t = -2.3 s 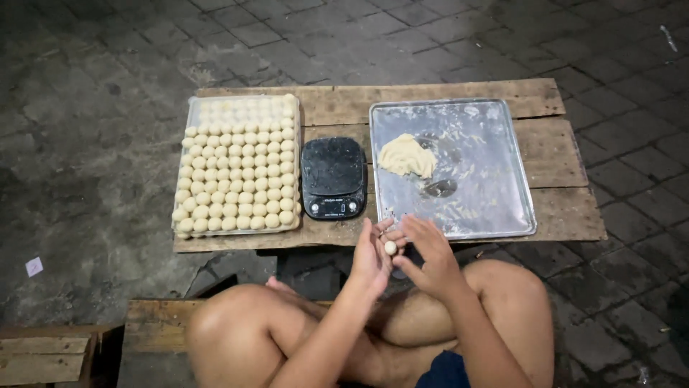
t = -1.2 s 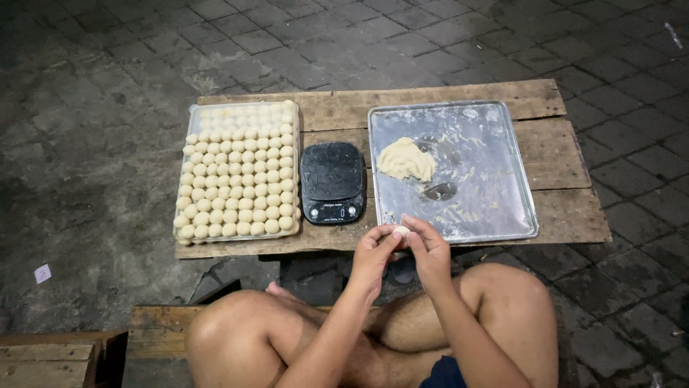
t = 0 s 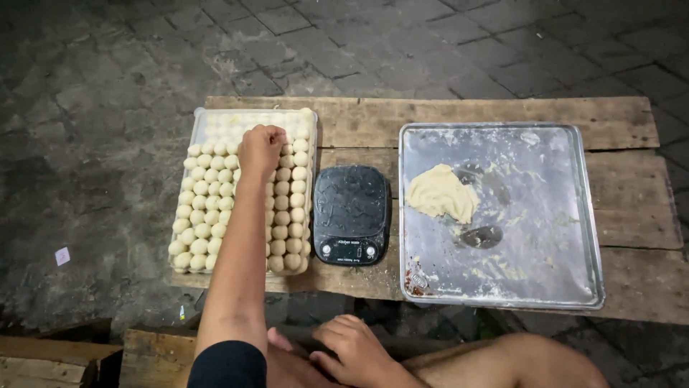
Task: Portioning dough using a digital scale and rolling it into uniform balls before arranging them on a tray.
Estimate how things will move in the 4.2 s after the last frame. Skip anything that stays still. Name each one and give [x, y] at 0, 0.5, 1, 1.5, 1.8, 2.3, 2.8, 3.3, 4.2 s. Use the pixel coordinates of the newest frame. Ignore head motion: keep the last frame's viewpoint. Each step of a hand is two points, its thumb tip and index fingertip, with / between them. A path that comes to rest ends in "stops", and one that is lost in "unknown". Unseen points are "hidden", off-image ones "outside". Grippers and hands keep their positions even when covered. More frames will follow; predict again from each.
large lump of pale dough: [441, 194] [441, 194] [441, 194] [441, 194] [440, 200] [442, 210] [438, 217] [438, 217] [430, 210]
small torn piece of dough: hidden hidden hidden hidden hidden [459, 235] [447, 260] [389, 231] [344, 207]
left hand: [279, 138]/[281, 136] [299, 147]/[285, 127] [410, 321]/[397, 300] [436, 313]/[430, 300] [438, 316]/[426, 303] [437, 313]/[425, 301] [429, 286]/[424, 281] [391, 247]/[388, 242] [447, 315]/[433, 308]
right hand: [315, 356]/[314, 338] [315, 352]/[313, 336] [429, 289]/[438, 283] [452, 243]/[472, 220] [459, 229]/[462, 218] [461, 268]/[458, 265] [461, 277]/[467, 254] [438, 283]/[474, 251] [426, 237]/[453, 208]

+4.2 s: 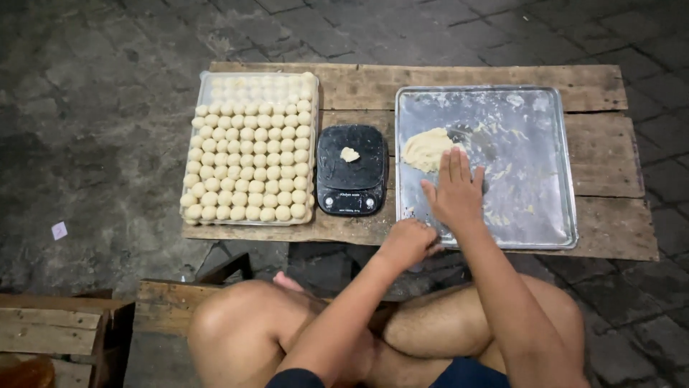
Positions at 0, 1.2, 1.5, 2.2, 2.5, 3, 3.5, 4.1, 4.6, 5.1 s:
large lump of pale dough: [427, 150] [422, 143] [427, 149] [418, 151] [411, 157] [436, 159] [447, 168] [441, 153] [440, 145] [448, 155]
right hand: [422, 180]/[447, 153] [413, 159]/[440, 131] [418, 169]/[449, 145] [420, 159]/[426, 128] [419, 167]/[417, 150] [425, 167]/[420, 163] [481, 195]/[473, 182] [415, 168]/[440, 140] [425, 166]/[456, 140] [455, 143]/[464, 132]

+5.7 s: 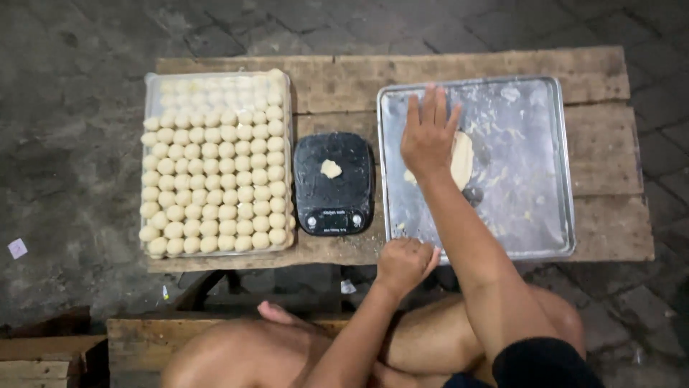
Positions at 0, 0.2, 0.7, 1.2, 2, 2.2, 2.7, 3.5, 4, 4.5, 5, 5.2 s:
large lump of pale dough: [450, 160] [443, 161] [433, 166] [432, 163] [445, 165] [446, 168] [453, 160] [438, 160] [437, 161] [452, 154] stops
right hand: [410, 119]/[414, 97] [417, 113]/[433, 88] [445, 128]/[461, 102] [426, 141]/[450, 114] [425, 215]/[445, 190] [426, 223]/[444, 196] [401, 184]/[417, 155] [429, 158]/[442, 133] [433, 148]/[454, 125] [392, 173]/[420, 140] [431, 187]/[461, 156] [453, 162]/[469, 145]

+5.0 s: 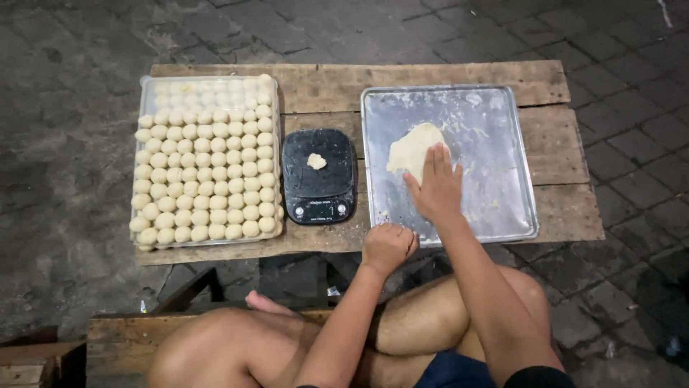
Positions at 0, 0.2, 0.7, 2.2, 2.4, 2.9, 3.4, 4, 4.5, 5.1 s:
left hand: [415, 232]/[403, 239] [417, 233]/[405, 238] [414, 231]/[403, 237] [415, 231]/[404, 238] [415, 230]/[403, 238] [412, 233]/[401, 240] [413, 233]/[402, 240] [414, 235]/[401, 242] [416, 238]/[402, 245] [314, 197]/[309, 195]
right hand: [406, 177]/[432, 150] [425, 156]/[438, 143] [411, 158]/[438, 137] [398, 157]/[413, 132] [395, 184]/[415, 154] [398, 170]/[414, 142] [382, 161]/[406, 133] [377, 146]/[401, 121] [450, 209]/[473, 187] [390, 258]/[382, 244]

